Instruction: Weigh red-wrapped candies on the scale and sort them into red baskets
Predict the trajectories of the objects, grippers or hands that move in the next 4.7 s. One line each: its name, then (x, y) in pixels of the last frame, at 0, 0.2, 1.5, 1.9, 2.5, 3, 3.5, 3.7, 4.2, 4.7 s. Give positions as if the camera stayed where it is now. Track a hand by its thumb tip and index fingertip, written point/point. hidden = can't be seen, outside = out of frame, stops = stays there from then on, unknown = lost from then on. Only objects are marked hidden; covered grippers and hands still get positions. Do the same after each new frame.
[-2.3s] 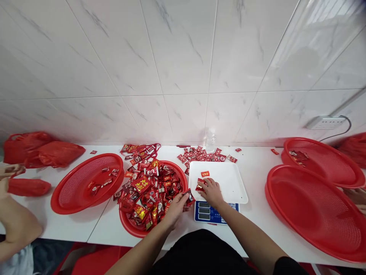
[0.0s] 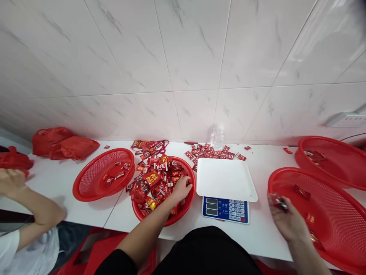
small orange-red candy: (277, 201) (280, 203) (307, 215) stops
dark red wrapped candy: (281, 204) (317, 215) (329, 231) stops
small orange-red candy: hidden hidden hidden hidden (189, 174) (236, 180) stops
handful of red wrapped candies: hidden hidden hidden hidden (182, 169) (221, 180) (223, 181) (221, 181) (220, 177) (220, 177)
left hand: (192, 185)/(192, 180) (185, 190)/(183, 181) (185, 193)/(188, 183) (186, 191)/(189, 181) (188, 171)/(185, 165) (210, 174)/(207, 169) (210, 176)/(209, 174) (207, 179)/(208, 177) (187, 186)/(182, 174) (187, 192)/(187, 179)
right hand: (282, 200)/(280, 197) (317, 215)/(313, 207) (263, 198)/(263, 193) (257, 198)/(256, 193) (248, 198)/(247, 193) (247, 199)/(244, 197) (221, 191)/(220, 184) (222, 186)/(221, 182) (230, 198)/(229, 194) (226, 204)/(225, 201)

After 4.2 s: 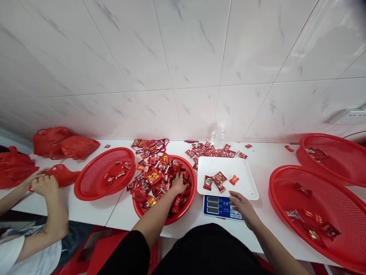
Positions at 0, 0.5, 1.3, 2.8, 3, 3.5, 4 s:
small bunch of red candies: hidden (183, 176) (181, 174) (226, 166) stops
left hand: (188, 184)/(182, 172) (188, 190)/(188, 177) (187, 175)/(187, 172) (215, 179)/(220, 177) (210, 182)/(212, 179) (202, 192)/(203, 190) (205, 194)/(206, 192)
right hand: (231, 196)/(230, 192) (227, 202)/(226, 199) (228, 201)/(226, 199) (231, 189)/(230, 183) (235, 186)/(234, 177) (232, 183)/(230, 176) (230, 183)/(228, 176)

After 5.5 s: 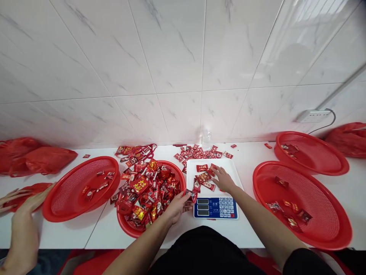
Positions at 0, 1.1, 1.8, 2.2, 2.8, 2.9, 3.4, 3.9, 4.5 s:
dark red wrapped candy: (192, 196) (191, 196) (190, 198) (193, 199) (201, 205) (201, 207) (203, 210) (202, 209) (199, 205)
small bunch of red candies: (213, 170) (213, 178) (216, 180) stops
left hand: (191, 193)/(191, 194) (190, 193)/(189, 195) (190, 194)/(190, 195) (194, 196)/(193, 197) (204, 204)/(204, 204) (205, 206)/(205, 208) (204, 204)/(204, 210) (202, 202)/(201, 206) (198, 200)/(198, 204)
right hand: (212, 178)/(212, 169) (195, 193)/(191, 184) (202, 179)/(201, 173) (221, 186)/(221, 178) (204, 206)/(201, 202) (203, 208)/(201, 213) (204, 212)/(207, 220) (207, 209)/(209, 217) (224, 190)/(225, 186)

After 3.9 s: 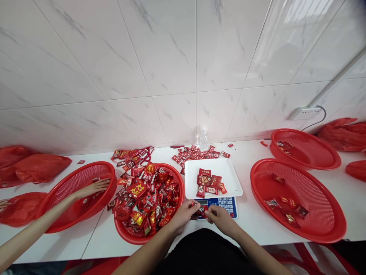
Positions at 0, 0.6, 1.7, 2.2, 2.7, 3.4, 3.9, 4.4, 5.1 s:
dark red wrapped candy: (201, 211) (198, 208) (198, 208) (198, 209) (198, 209) (199, 210) (198, 209) (198, 209) (194, 215)
left hand: (201, 204)/(200, 207) (197, 202)/(197, 206) (197, 202)/(198, 206) (197, 203)/(198, 207) (198, 202)/(198, 206) (198, 204)/(198, 207) (197, 202)/(198, 205) (198, 202)/(197, 205) (193, 208)/(193, 211)
right hand: (206, 210)/(209, 218) (223, 191)/(223, 186) (228, 192)/(225, 183) (225, 189)/(225, 181) (224, 190)/(222, 183) (202, 201)/(195, 196) (208, 191)/(203, 191) (216, 181)/(215, 176) (211, 188)/(208, 182)

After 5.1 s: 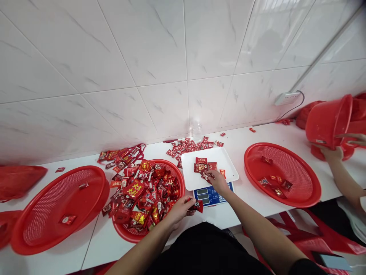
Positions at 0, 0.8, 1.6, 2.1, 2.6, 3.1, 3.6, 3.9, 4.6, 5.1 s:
dark red wrapped candy: (197, 205) (221, 196) (201, 185) (211, 180) (209, 186) (206, 189) (201, 194) (201, 196) (205, 200) (208, 197)
handful of red wrapped candies: (201, 166) (201, 166) (201, 166) (201, 166) (201, 166) (201, 166) (198, 162) (200, 164) (214, 166) (250, 165)
small bunch of red candies: (212, 167) (212, 167) (209, 168) (234, 160) (262, 167) (252, 161) (256, 169) stops
left hand: (195, 199)/(195, 202) (219, 189)/(218, 193) (199, 182)/(198, 185) (208, 177)/(207, 179) (208, 182)/(206, 185) (204, 185)/(203, 188) (198, 191)/(198, 194) (198, 192)/(198, 195) (202, 195)/(201, 198) (205, 192)/(204, 195)
right hand: (210, 177)/(206, 172) (226, 185)/(223, 177) (211, 171)/(207, 165) (234, 159)/(232, 156) (263, 163)/(262, 164) (246, 159)/(252, 152) (195, 174)/(192, 162) (197, 172)/(194, 166) (206, 168)/(206, 166) (239, 158)/(237, 161)

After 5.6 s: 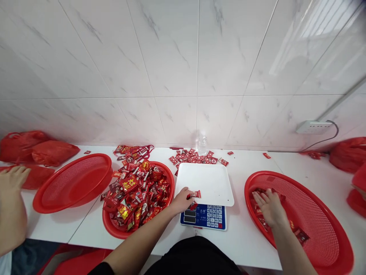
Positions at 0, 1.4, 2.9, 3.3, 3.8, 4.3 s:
dark red wrapped candy: (192, 204) (189, 197) (202, 185) stops
red and white wrapped candies: hidden hidden hidden (159, 183) (167, 179) (194, 187)
left hand: (193, 199)/(196, 195) (188, 194)/(189, 193) unknown

